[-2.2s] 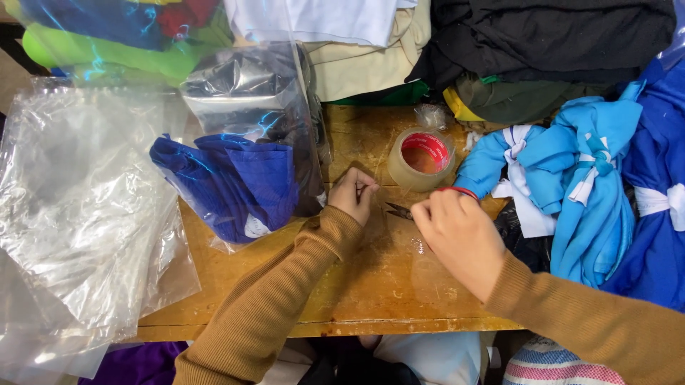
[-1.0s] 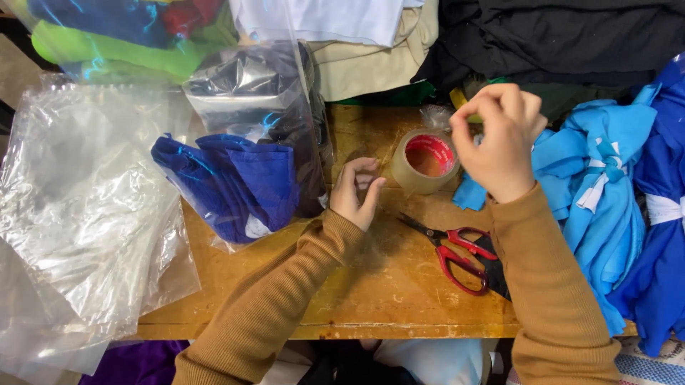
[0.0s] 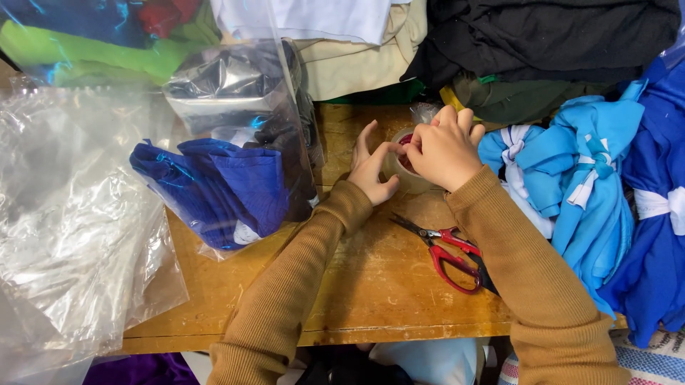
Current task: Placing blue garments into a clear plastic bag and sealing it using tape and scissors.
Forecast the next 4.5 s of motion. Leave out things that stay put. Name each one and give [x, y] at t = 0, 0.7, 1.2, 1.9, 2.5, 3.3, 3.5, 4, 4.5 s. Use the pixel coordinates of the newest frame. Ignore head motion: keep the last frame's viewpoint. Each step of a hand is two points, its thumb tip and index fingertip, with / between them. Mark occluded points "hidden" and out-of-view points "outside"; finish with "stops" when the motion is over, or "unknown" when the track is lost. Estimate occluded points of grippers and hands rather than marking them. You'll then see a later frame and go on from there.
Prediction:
red-handled scissors: [437, 241] [437, 241] [437, 241] [437, 241] [437, 241] [447, 245] [463, 229] [432, 175] [423, 175]
left hand: [399, 178]/[402, 151] [395, 183]/[403, 160] [396, 175]/[402, 159] [399, 177]/[396, 165] [391, 184]/[381, 168] [395, 189]/[391, 188] stops
right hand: [417, 146]/[423, 153] [417, 148]/[422, 152] [414, 152]/[419, 152] [441, 104]/[441, 103] [448, 194]/[447, 189] [465, 264]/[466, 240] [481, 253]/[488, 223] [446, 166]/[436, 154] [438, 165]/[422, 151]

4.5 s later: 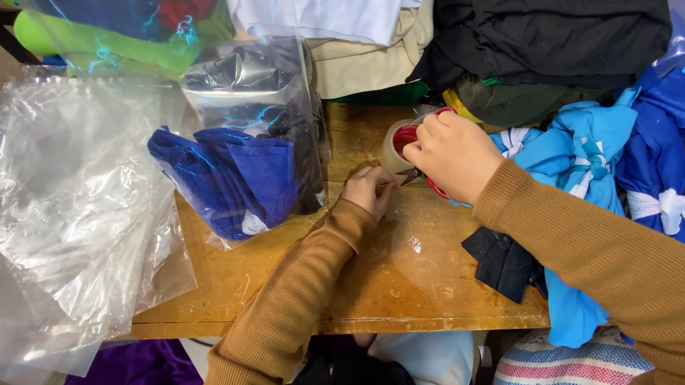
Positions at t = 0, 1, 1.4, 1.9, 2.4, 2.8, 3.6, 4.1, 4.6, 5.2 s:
red-handled scissors: [424, 170] [422, 169] [430, 169] [429, 173] [426, 172] [429, 175] [453, 209] [486, 211] stops
strip of clear tape: [399, 187] [400, 187] [400, 186] [399, 185] [399, 185] [397, 183] [385, 134] [399, 131] [438, 177] hidden
left hand: [393, 184]/[391, 182] [393, 184]/[392, 183] [393, 183]/[389, 182] [392, 182]/[389, 182] [393, 182]/[389, 181] [392, 180]/[390, 179] [386, 131]/[386, 129] [403, 130]/[397, 121] [438, 182]/[431, 159] [202, 98]/[134, 75]
right hand: [439, 160]/[423, 147] [422, 149]/[427, 156] [447, 167]/[430, 147] [432, 159]/[432, 155] [419, 158]/[424, 164] [425, 164]/[428, 162] [439, 232]/[441, 204] [451, 193]/[452, 173] [442, 178]/[442, 184] [461, 181]/[444, 174]

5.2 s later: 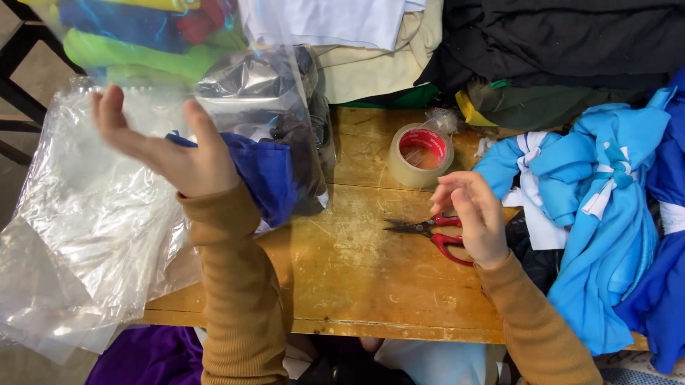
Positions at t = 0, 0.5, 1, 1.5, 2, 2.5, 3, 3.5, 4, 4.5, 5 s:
clear plastic bag with blue garments: [244, 160] [246, 159] [310, 149] [351, 147] [367, 148] [368, 148] [366, 138] [379, 141] [374, 122] [379, 123] [384, 129]
strip of clear tape: hidden hidden hidden hidden hidden hidden hidden [400, 290] [368, 258] stops
left hand: [193, 110]/[129, 91] [229, 142]/[183, 140] [302, 187]/[278, 193] [351, 260]/[330, 193] [352, 266]/[341, 205] [350, 252]/[360, 230] [344, 226]/[344, 213] [343, 220]/[333, 218] [339, 212]/[330, 217] [338, 209]/[331, 208] [336, 208]/[330, 205]
right hand: [455, 190]/[439, 183] [398, 231]/[363, 217] [393, 188]/[372, 167] [409, 184]/[386, 163] [434, 175]/[386, 158] [450, 177]/[395, 164] [434, 190]/[387, 169] [400, 277]/[368, 227] [366, 256]/[340, 209] [365, 250]/[342, 206] [364, 252]/[348, 212]

